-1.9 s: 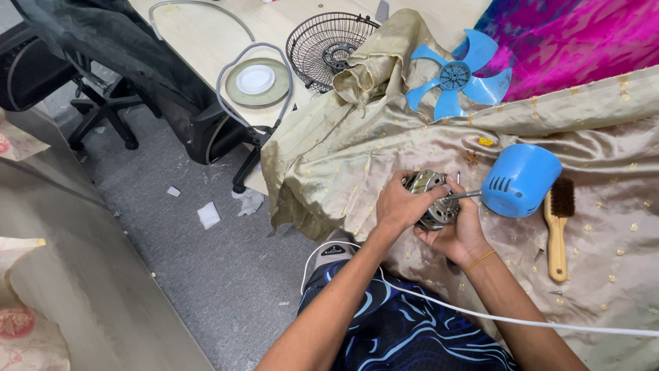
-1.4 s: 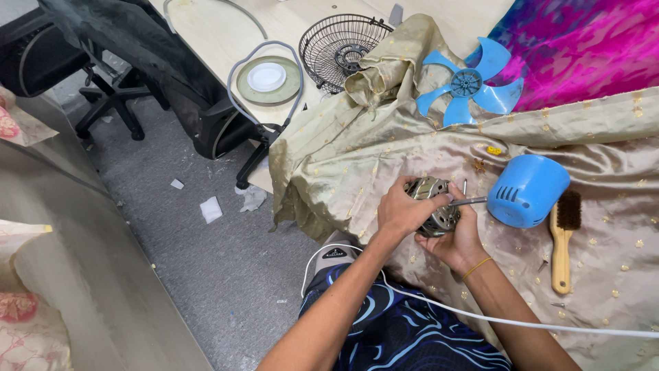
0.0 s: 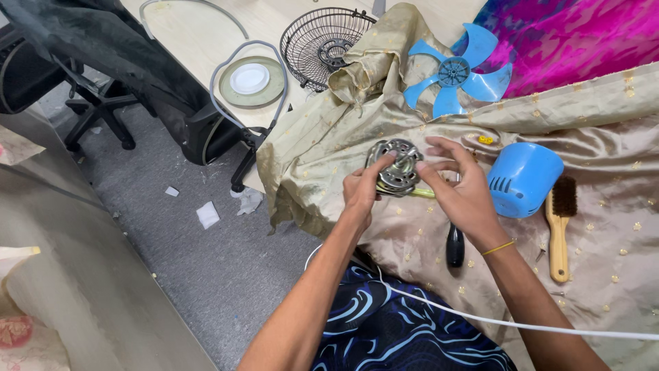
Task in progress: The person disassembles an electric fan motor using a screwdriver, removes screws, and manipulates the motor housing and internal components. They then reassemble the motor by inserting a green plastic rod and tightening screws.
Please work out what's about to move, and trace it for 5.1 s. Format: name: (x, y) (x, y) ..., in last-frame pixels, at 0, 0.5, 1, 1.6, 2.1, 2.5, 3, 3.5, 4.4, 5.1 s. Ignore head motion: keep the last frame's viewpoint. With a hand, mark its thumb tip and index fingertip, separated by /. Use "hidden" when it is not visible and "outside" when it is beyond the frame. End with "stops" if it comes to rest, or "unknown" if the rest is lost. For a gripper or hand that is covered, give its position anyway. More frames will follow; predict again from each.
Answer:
metal fan motor: (395, 168) (379, 179) (388, 170) (394, 165) (392, 173) (396, 173) (400, 181) (416, 185) (427, 174) (423, 188)
left hand: (391, 157)/(389, 176) (373, 168)/(374, 185) (383, 160)/(381, 176) (390, 156)/(386, 171) (388, 161)/(385, 177) (392, 160)/(388, 178) (396, 165)/(383, 175) (423, 178)/(418, 163) (429, 157)/(433, 145) (432, 162)/(428, 155)
right hand: (417, 166)/(421, 143) (380, 160)/(381, 149) (396, 148)/(406, 140) (403, 146)/(412, 140) (402, 151)/(411, 144) (403, 150)/(414, 143) (406, 152)/(416, 145) (416, 159)/(427, 152) (428, 151)/(437, 143) (426, 155)/(451, 141)

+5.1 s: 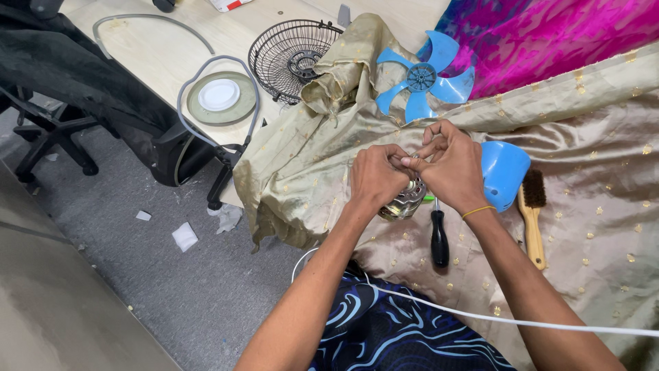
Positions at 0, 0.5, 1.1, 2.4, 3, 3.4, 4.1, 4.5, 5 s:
metal fan motor: (404, 193) (408, 191) (404, 200) (400, 212) (401, 214) stops
left hand: (409, 167)/(406, 160) (415, 177)/(415, 151) (413, 193)/(403, 171) (409, 197)/(401, 182) (404, 201)/(403, 191) (411, 208)/(400, 196) (406, 202)/(402, 188) (408, 203)/(402, 192) (415, 203)/(401, 192)
right hand: (404, 161)/(426, 146) (409, 170)/(427, 159) (408, 190)/(409, 177) (400, 189)/(405, 180) (396, 197)/(403, 185) (410, 198)/(403, 186) (407, 197)/(403, 178) stops

